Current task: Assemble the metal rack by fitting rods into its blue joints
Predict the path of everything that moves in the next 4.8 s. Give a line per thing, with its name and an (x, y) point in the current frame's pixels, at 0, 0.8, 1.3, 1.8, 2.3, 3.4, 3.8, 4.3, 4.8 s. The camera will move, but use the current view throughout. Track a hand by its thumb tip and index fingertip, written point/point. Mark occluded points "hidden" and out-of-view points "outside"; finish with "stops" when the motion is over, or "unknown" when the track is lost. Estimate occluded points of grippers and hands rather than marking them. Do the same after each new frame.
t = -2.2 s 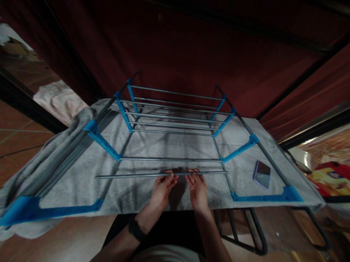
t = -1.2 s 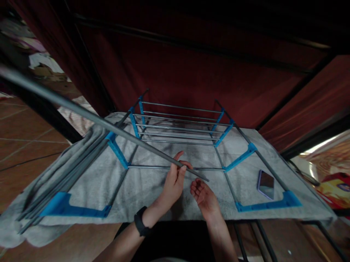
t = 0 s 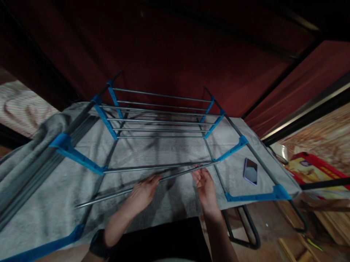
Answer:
gray metal rod: (161, 180) (164, 182) (164, 183) (166, 183) (167, 182) (171, 178) (166, 178) stops
left hand: (155, 183)/(163, 180) (155, 186)/(158, 185) (153, 188)/(157, 186) (152, 189)/(154, 186) (144, 189)/(147, 187) (131, 179)/(130, 184) (116, 178)/(115, 183) (122, 175)/(121, 181) (141, 177)/(139, 179)
right hand: (202, 170)/(202, 168) (211, 170)/(213, 173) (214, 172)/(214, 173) (218, 174)/(218, 175) (211, 175)/(213, 176) (198, 178)/(200, 176) unknown

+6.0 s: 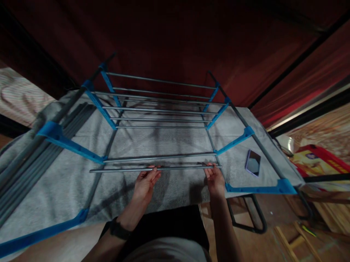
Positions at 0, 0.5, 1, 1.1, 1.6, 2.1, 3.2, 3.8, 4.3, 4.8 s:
gray metal rod: (163, 169) (166, 169) (148, 165) (137, 166) (204, 116) (175, 161) (170, 161) (164, 164) (162, 165) (164, 168)
left hand: (158, 168)/(153, 168) (166, 170)/(162, 169) (172, 164)/(171, 156) (174, 161)/(172, 148) (172, 160)/(174, 152) (166, 166)/(168, 164) (155, 166)/(155, 165) (149, 167)/(151, 166) (136, 168)/(144, 165) (138, 173)/(143, 173)
right hand: (214, 166)/(214, 166) (210, 167)/(210, 167) (191, 164)/(193, 164) (183, 164)/(184, 162) (189, 171)/(188, 167) (207, 160)/(210, 157) (216, 158)/(216, 159) (210, 159)/(213, 156) unknown

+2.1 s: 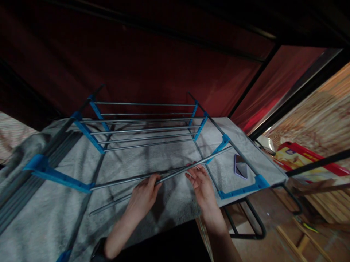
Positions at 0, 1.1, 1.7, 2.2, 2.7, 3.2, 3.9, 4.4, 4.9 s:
gray metal rod: (167, 177) (162, 178) (156, 182) (154, 183) (156, 186) (161, 184) (157, 185) stops
left hand: (158, 183)/(160, 181) (147, 184)/(147, 184) (140, 187)/(143, 186) (127, 190)/(135, 187) (129, 196)/(135, 195) (129, 199)/(133, 195) (128, 203)/(127, 197) (126, 202)/(125, 202) (129, 202)/(130, 196)
right hand: (195, 170)/(197, 167) (205, 168)/(206, 168) (200, 169)/(203, 166) unknown

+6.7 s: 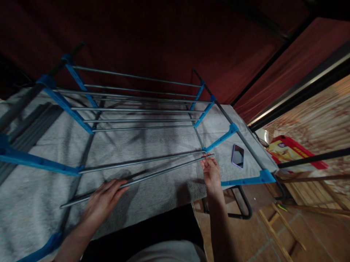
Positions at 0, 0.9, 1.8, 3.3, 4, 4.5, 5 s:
left hand: (126, 189)/(127, 184) (130, 190)/(129, 185) (132, 190)/(133, 185) (135, 183)/(138, 180) (130, 177)/(129, 182) (99, 174)/(104, 176) (103, 173)/(102, 178)
right hand: (206, 158)/(210, 158) (206, 157)/(210, 158) (208, 156)/(211, 159) (195, 161)/(197, 161) (198, 166)/(199, 167) (200, 167)/(200, 166) (194, 169)/(194, 170)

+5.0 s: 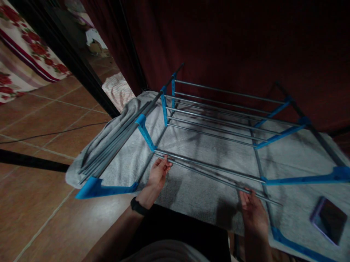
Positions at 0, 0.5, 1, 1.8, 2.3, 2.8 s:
gray metal rod: (206, 174) (201, 172) (202, 169) (203, 169) (205, 171) (212, 171)
left hand: (170, 156)/(167, 159) (186, 167)/(180, 165) (178, 164)/(173, 165) (180, 164)/(175, 165) (180, 163)/(176, 168) (175, 165)/(175, 164)
right hand: (246, 194)/(245, 195) (246, 187)/(247, 187) (265, 186)/(267, 186) (263, 183)/(264, 183) (256, 180)/(257, 178) (270, 179)/(269, 181)

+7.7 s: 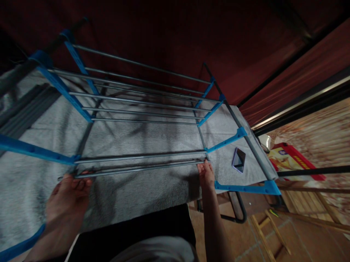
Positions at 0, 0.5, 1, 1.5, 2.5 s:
gray metal rod: (150, 168) (149, 168) (149, 169) (155, 169) (113, 181)
right hand: (205, 161)/(206, 164) (203, 161)/(206, 166) (201, 164)/(203, 164) (174, 169)/(177, 167) (172, 173)/(171, 170)

